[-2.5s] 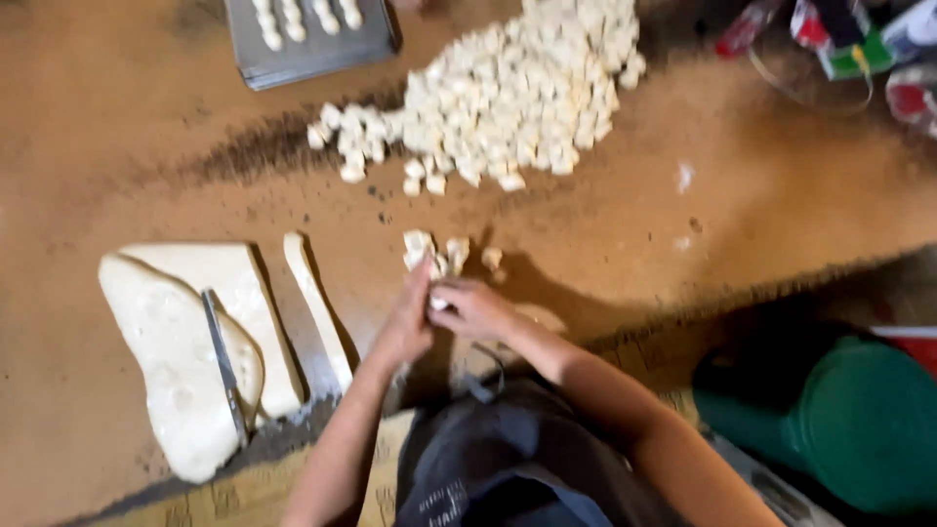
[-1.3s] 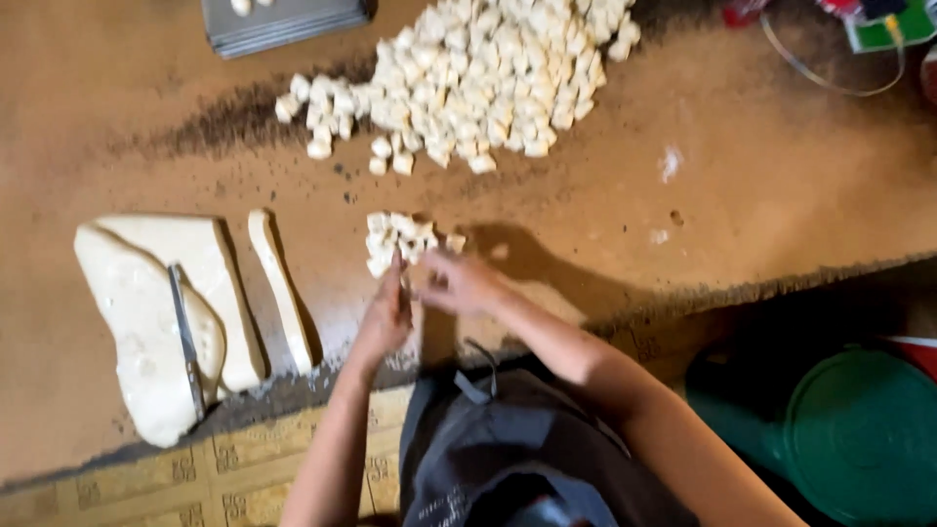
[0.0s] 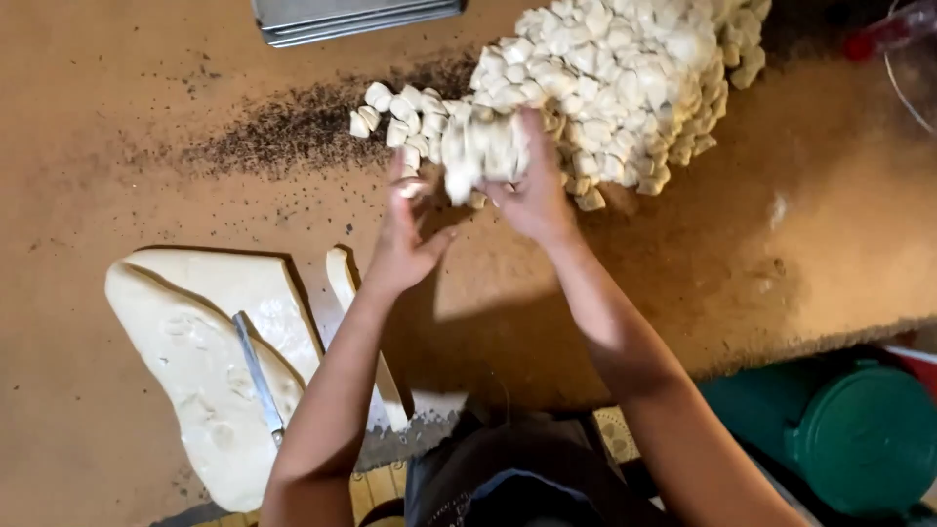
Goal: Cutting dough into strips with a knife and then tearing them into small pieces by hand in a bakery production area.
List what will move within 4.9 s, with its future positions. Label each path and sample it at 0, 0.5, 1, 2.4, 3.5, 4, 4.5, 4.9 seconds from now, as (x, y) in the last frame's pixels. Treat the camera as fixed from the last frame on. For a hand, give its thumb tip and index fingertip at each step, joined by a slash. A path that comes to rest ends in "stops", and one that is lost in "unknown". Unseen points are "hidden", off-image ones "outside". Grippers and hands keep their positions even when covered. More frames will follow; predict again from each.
dough strip: (356, 305) (356, 305) (424, 390) (469, 371) (467, 356) (471, 360) (453, 348) (443, 353)
left hand: (457, 228)/(428, 173) (392, 389)/(408, 361) (393, 402)/(371, 353) (597, 377)/(594, 363) (582, 371)/(579, 326) (589, 386)/(600, 378) (553, 365)/(548, 373) (515, 375)/(521, 317)
right hand: (485, 177)/(535, 102) (365, 284)/(377, 291) (451, 447)/(458, 424) (592, 396)/(588, 372) (577, 362)/(585, 310) (575, 307)/(572, 311) (534, 331)/(549, 326) (525, 389)/(524, 374)

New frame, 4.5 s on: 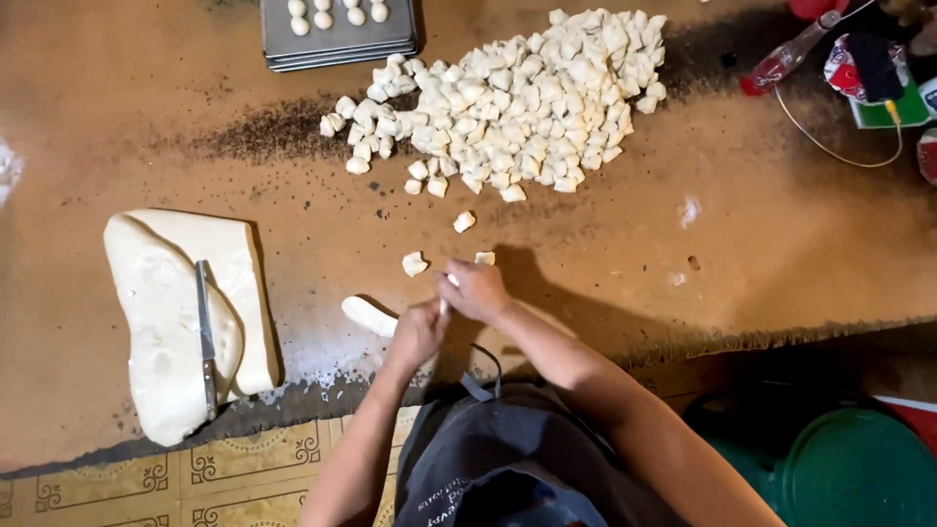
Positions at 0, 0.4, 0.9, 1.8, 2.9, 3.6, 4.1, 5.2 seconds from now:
dough strip: (384, 322) (361, 315) (362, 313) (425, 327) (457, 324) (454, 312) (454, 299) (440, 276)
left hand: (451, 318)/(449, 329) (405, 313)/(403, 249) (405, 315)/(405, 270) (420, 322)/(423, 260) (467, 325)/(480, 326) (472, 313)/(478, 303) (459, 316)/(452, 328) (442, 294)/(445, 292)
right hand: (429, 279)/(447, 280) (405, 316)/(406, 304) (414, 305)/(420, 267) (416, 312)/(420, 272) (459, 277)/(471, 261) (483, 251)/(483, 259) (441, 274)/(461, 275) (427, 289)/(429, 269)

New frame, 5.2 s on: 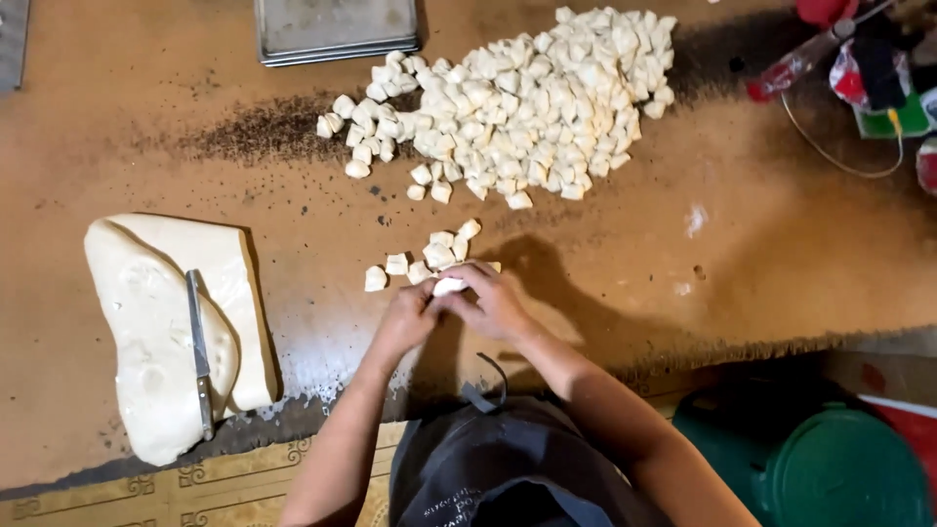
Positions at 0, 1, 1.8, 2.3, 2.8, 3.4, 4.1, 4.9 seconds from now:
long steel knife: (199, 354) (199, 354) (199, 354) (238, 359) (308, 309) (337, 303) (261, 330) (250, 456)
large dough slab: (176, 328) (176, 328) (176, 328) (176, 328) (171, 316) (161, 315) (110, 331) (119, 345)
handful of dough pieces: (433, 256) (423, 99) hidden hidden hidden hidden hidden hidden
left hand: (452, 304)/(455, 302) (407, 144)/(389, 98) (337, 359)/(320, 346) (220, 397)/(205, 370) (145, 324)/(131, 307) (215, 405)/(212, 353) outside (103, 478)/(99, 462)
right hand: (436, 298)/(438, 278) (435, 133)/(444, 61) (454, 319)/(438, 298) (234, 372)/(246, 378) (278, 349)/(278, 370) (324, 369)/(318, 354) (229, 392)/(230, 382) (239, 516)/(239, 515)

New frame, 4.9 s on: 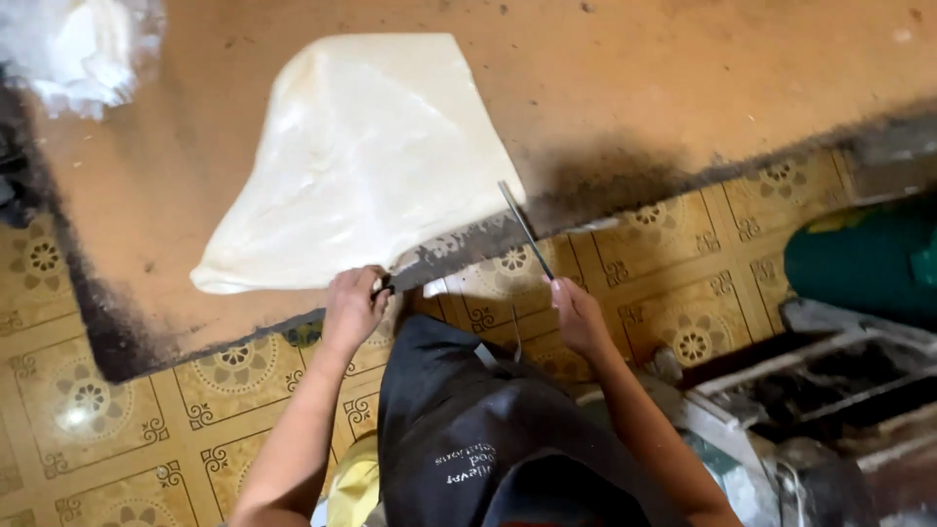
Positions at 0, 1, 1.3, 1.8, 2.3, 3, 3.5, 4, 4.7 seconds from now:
long steel knife: (533, 244) (401, 157) (461, 301) (369, 54) (394, 103) (437, 194) (439, 130) (442, 163) (407, 43)
large dough slab: (369, 168) (353, 170) (342, 168) (336, 178) (327, 177) (326, 180) (319, 181) stops
left hand: (388, 293)/(384, 277) (377, 279)/(374, 270) (352, 284)/(344, 274) (339, 281)/(328, 275) (331, 276)/(321, 276) (335, 286)/(326, 283) (331, 284)/(323, 277) (331, 279)/(323, 273) (330, 271)/(322, 270)
right hand: (559, 281)/(546, 290) (416, 193)/(393, 149) (489, 352)/(474, 308) (378, 93)/(364, 48) (412, 154)/(397, 103) (458, 235)/(436, 191) (455, 190)/(443, 139) (448, 187)/(428, 148) (421, 91)/(407, 42)

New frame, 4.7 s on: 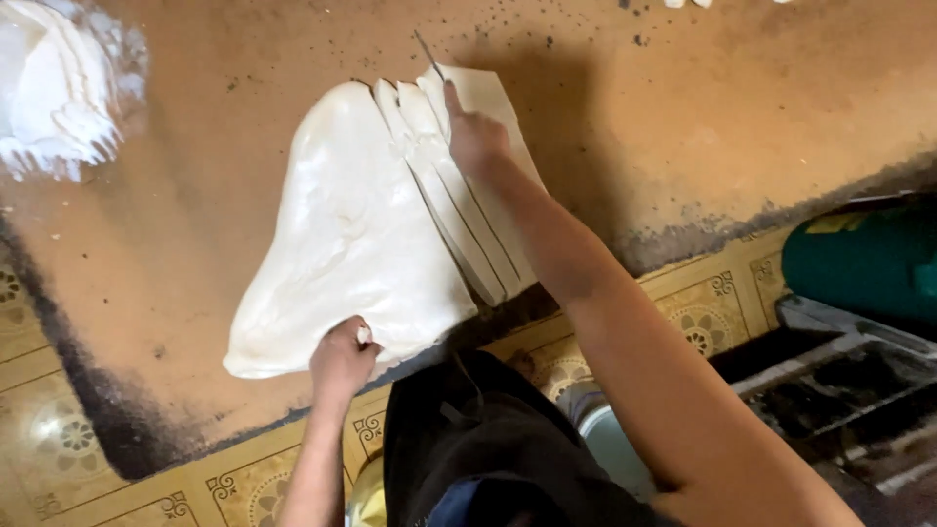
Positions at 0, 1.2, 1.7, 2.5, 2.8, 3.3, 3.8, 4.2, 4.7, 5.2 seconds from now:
long steel knife: (441, 76) (460, 86) (585, 354) (387, 225) (387, 225) (387, 225) (387, 225) (387, 225) (387, 225) hidden
dough strip: hidden (462, 156) (462, 156) (480, 205) (497, 253) (599, 174) (658, 146) (643, 117) (620, 122) (616, 157)
left hand: (376, 346)/(369, 346) (370, 347)/(363, 346) (452, 374)/(436, 361) (493, 262)/(490, 238) (503, 242)/(473, 215) (642, 168)/(651, 153) (885, 191)/(894, 152) (931, 88)/outside (862, 90)/(874, 76) outside
right hand: (466, 139)/(449, 84) (495, 149)/(472, 98) (644, 420)/(624, 376) (442, 93)/(447, 84) (479, 186)/(481, 166) outside outside outside (912, 69)/(915, 50) (839, 78)/(818, 24)

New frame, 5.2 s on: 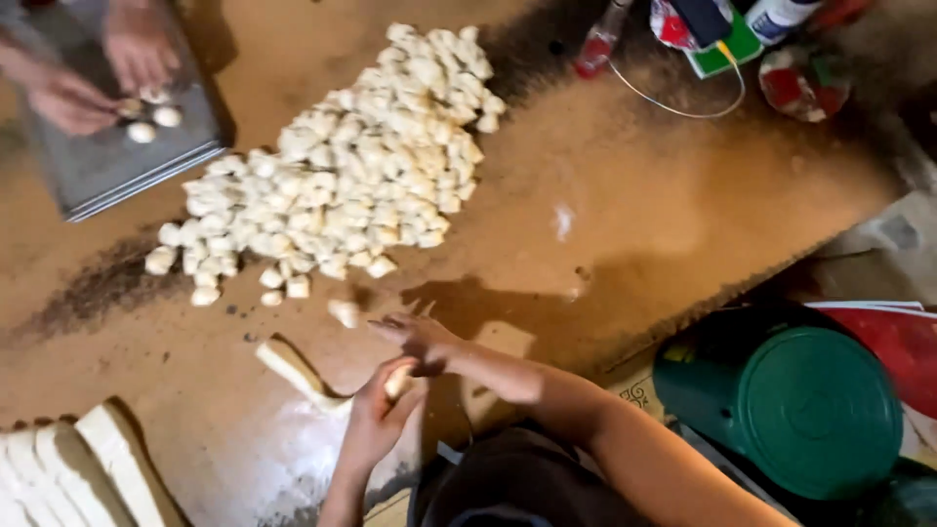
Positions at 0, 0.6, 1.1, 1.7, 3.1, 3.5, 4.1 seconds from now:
dough strip: (325, 398) (323, 434) (285, 414) (343, 426) hidden (338, 405) (328, 440)
red drink bottle: (602, 40) (602, 40) (596, 34) (518, 214) (550, 413) (606, 272) (593, 89)
left hand: (421, 388)/(413, 362) (450, 362)/(442, 351) (439, 355)/(434, 344) (451, 375)/(448, 355) unknown
right hand: (397, 367)/(369, 322) outside outside (492, 195)/(494, 191) unknown

